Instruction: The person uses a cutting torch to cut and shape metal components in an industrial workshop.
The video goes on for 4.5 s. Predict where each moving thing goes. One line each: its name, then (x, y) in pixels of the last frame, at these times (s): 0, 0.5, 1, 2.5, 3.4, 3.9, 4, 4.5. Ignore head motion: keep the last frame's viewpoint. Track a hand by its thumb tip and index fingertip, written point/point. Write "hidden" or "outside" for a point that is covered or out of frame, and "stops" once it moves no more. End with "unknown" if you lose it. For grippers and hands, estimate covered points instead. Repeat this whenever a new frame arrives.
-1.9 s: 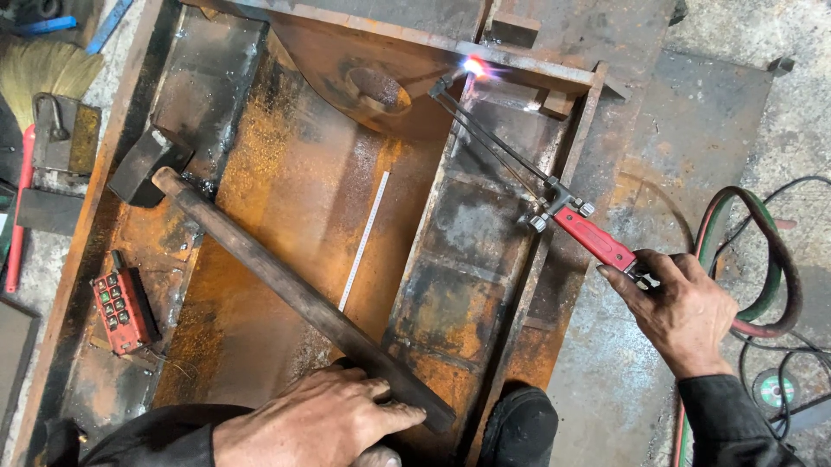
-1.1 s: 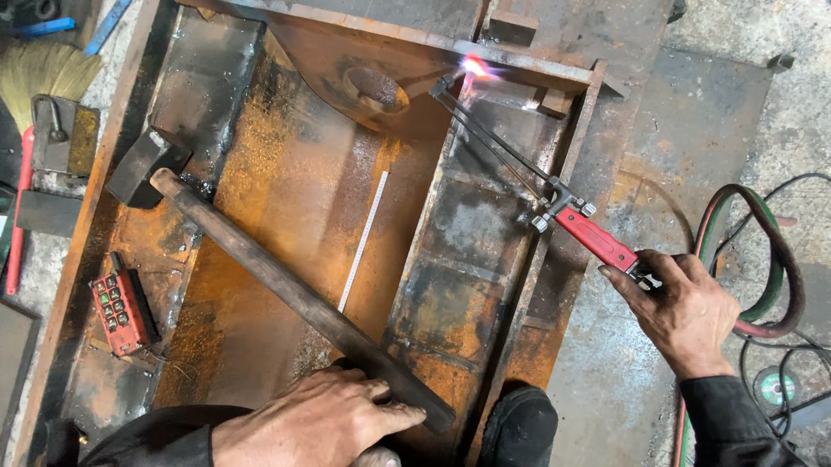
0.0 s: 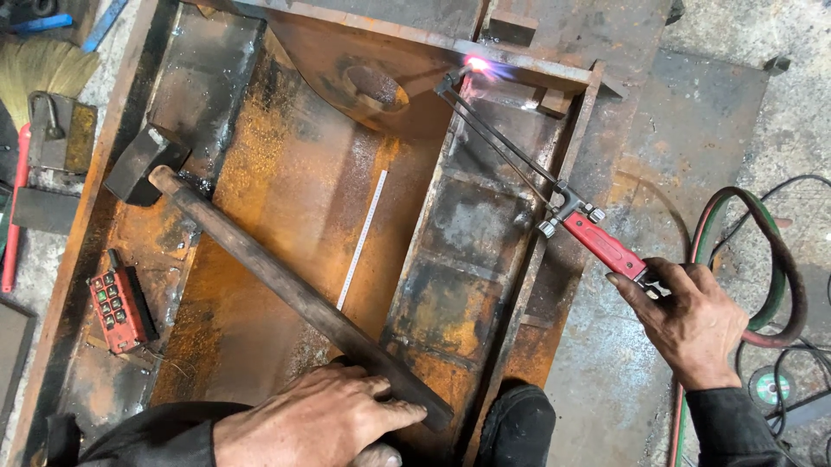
right hand: (618, 286)/(652, 267) (618, 285)/(650, 268) (616, 284)/(650, 266) (612, 282)/(643, 266) stops

